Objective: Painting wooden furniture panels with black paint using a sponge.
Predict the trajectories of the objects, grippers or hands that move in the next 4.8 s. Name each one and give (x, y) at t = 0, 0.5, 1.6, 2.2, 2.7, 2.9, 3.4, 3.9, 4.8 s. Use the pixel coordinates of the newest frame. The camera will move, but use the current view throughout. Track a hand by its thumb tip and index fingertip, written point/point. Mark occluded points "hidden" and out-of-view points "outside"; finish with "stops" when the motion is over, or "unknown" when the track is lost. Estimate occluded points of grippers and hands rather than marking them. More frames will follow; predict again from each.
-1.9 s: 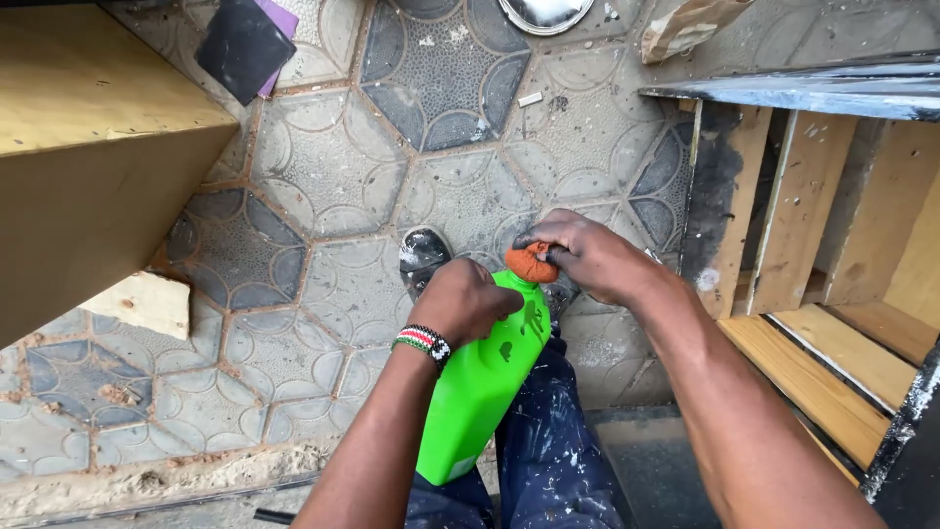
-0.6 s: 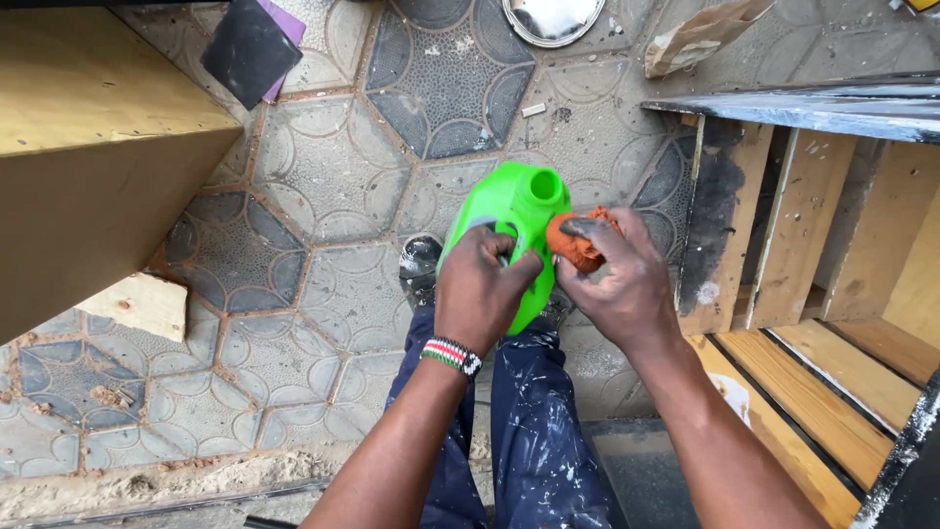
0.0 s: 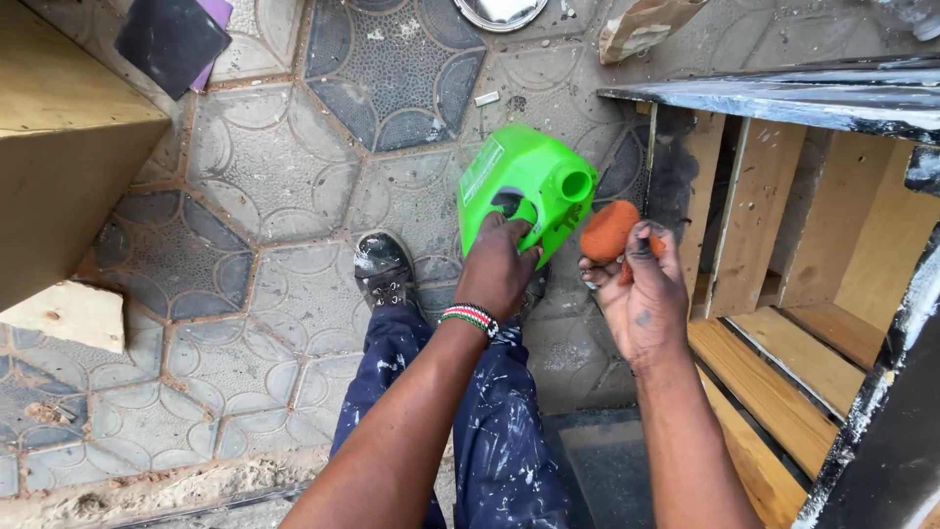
green plastic jug: (524, 191) (482, 199) (529, 181) (522, 185) stops
orange sponge pad: (613, 234) (637, 240) (664, 237) (565, 221) outside outside outside outside outside
left hand: (538, 249)/(531, 232) (588, 173)/(574, 157) (560, 218)/(546, 209) (443, 210)/(464, 228) outside outside outside outside outside
right hand: (641, 225)/(637, 231) (676, 235)/(669, 245) (679, 245)/(657, 239) (574, 269)/(559, 194) outside outside outside outside outside

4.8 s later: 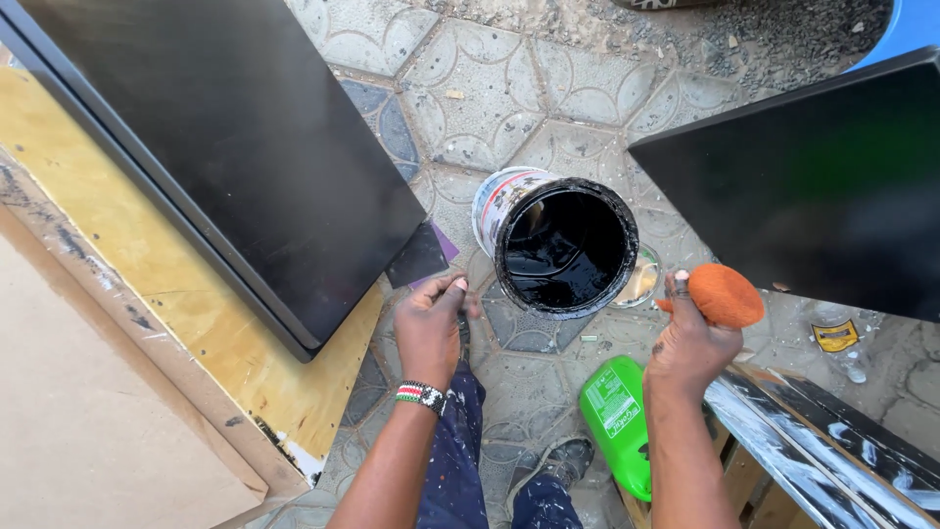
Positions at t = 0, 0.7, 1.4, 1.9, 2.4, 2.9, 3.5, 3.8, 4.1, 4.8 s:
orange sponge pad: (723, 297) (724, 309) (681, 284) (688, 295) (697, 293) (695, 290) (687, 264) (705, 273) (685, 321) (358, 256)
open can of black paint: (561, 245) (561, 245) (579, 262) (576, 265) (574, 261) (565, 256) (558, 237) (566, 236) (549, 259) (549, 259)
black panel with two hinge holes: (228, 154) (228, 154) (228, 154) (228, 154) (228, 154) (228, 154) (228, 154) (228, 154) (228, 154) (186, 174)
left hand: (462, 285)/(465, 278) (495, 304)/(492, 281) (509, 277)/(493, 242) (508, 279)/(491, 246) (511, 276)/(491, 244) (527, 283)/(492, 245) (511, 264)/(486, 222) (507, 263)/(487, 237) (464, 287)/(458, 272) (353, 318)/(266, 290)
right hand: (668, 278)/(690, 282) (677, 289)/(690, 281) (637, 270)/(632, 249) (641, 295)/(643, 280) (645, 283)/(644, 275) (653, 285)/(649, 279) (644, 263)/(644, 257) (658, 257)/(658, 250) (633, 297)/(656, 291) (312, 278)/(315, 248)

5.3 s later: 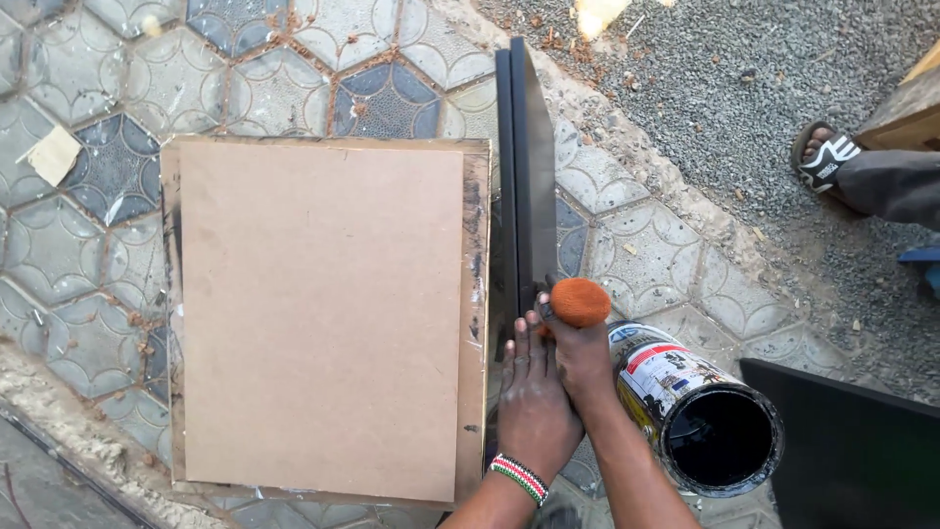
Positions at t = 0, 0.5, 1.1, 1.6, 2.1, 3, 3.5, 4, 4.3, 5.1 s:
orange sponge pad: (579, 303) (570, 266) (875, 244) outside (668, 195) (527, 414) outside (436, 430) (412, 196) (285, 358)
black panel with two hinge holes: (535, 198) (557, 196) (697, 196) (806, 196) (441, 268) (374, 311) (359, 299) (369, 324) (407, 321) (499, 275)
left hand: (573, 386)/(545, 328) (557, 378)/(577, 350) (576, 364)/(558, 338) (471, 228)/(479, 279) (310, 453)/(358, 455) (387, 505)/(434, 486) (441, 509)/(451, 494) (245, 434)/(197, 442) (217, 439)/(183, 443) (359, 448)/(349, 451)
right hand: (545, 315)/(549, 298) (548, 283)/(559, 267) (802, 265)/(823, 267) outside (621, 216)/(637, 223) (526, 371)/(496, 358) (539, 503)/(493, 467) (449, 380)/(422, 388) (415, 242)/(406, 215) (277, 360)/(244, 299)

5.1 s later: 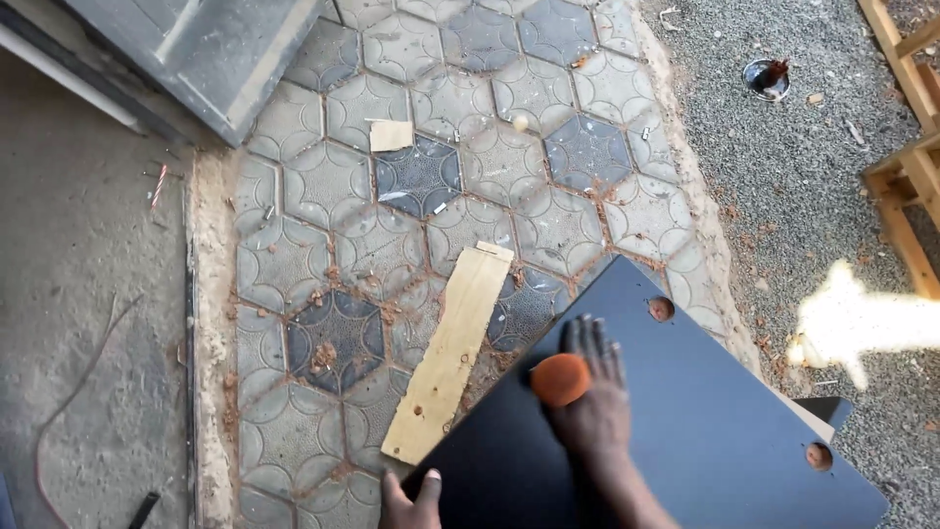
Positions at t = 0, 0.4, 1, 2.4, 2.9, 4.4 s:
orange sponge pad: (560, 379) (568, 464) outside outside outside outside
black panel with two hinge holes: (639, 441) (601, 411) (546, 360) stops
left hand: (432, 483)/(405, 477) (495, 514)/(461, 506) outside outside outside outside
right hand: (544, 373)/(579, 322) (539, 450)/(577, 398) outside outside outside outside

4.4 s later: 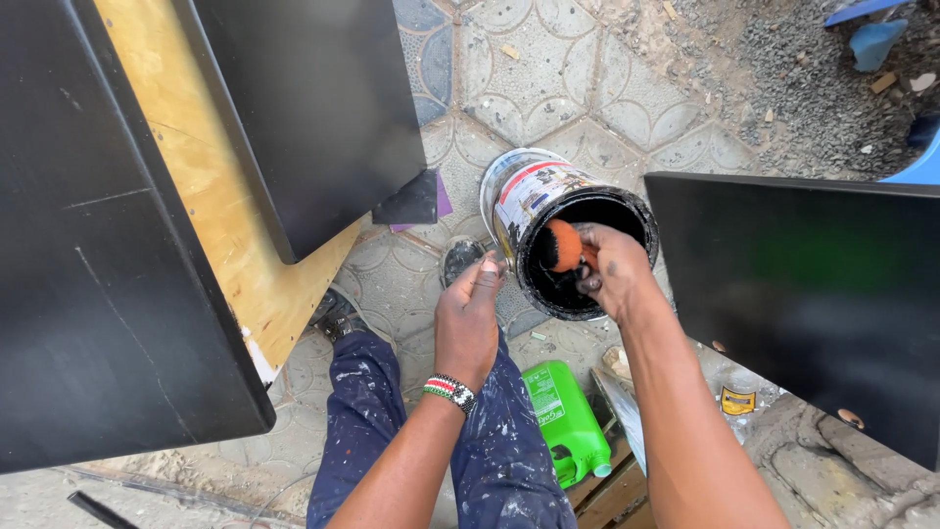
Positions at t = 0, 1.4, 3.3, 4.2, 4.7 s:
orange sponge pad: (560, 247) (547, 242) hidden (312, 242) (297, 283)
left hand: (489, 263)/(498, 252) (472, 285)/(478, 254) outside (1, 121)/(86, 205) (55, 41)/(95, 172)
right hand: (582, 234)/(569, 234) (568, 246)/(549, 236) unknown

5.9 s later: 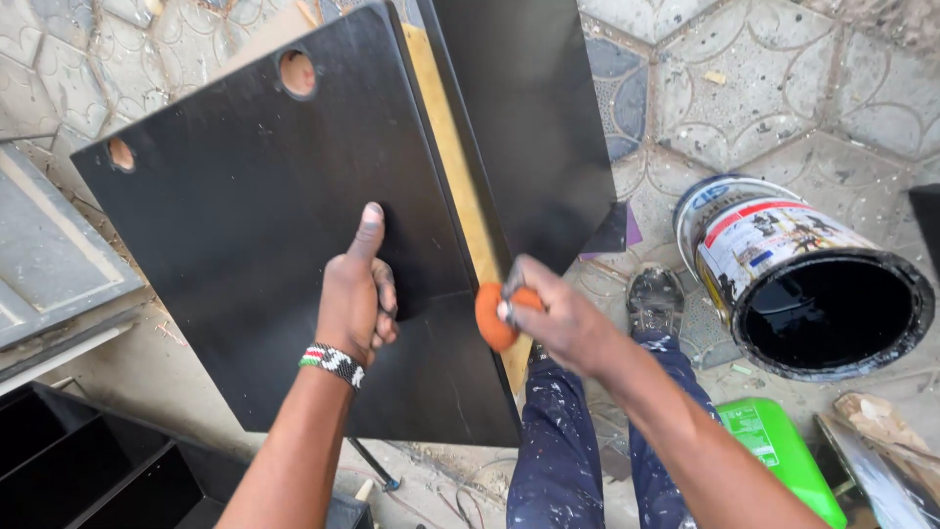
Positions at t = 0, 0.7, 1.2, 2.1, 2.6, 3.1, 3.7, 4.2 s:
orange sponge pad: (496, 316) (529, 322) (444, 288) (540, 306) (562, 234) (489, 124) (548, 431) (563, 399)
left hand: (367, 211)/(393, 305) (347, 234)/(372, 331) (338, 233)/(388, 324) (340, 222)/(390, 303) (362, 234)/(404, 321) (383, 216)/(413, 311) (357, 215)/(402, 304) (345, 216)/(388, 306)
right hand: (508, 311)/(507, 305) (544, 350)/(547, 317) (454, 301)/(462, 289) (568, 314)/(541, 311) (590, 225)/(568, 209) (471, 99)/(457, 104) (545, 409)/(533, 416) (571, 386)/(553, 390)

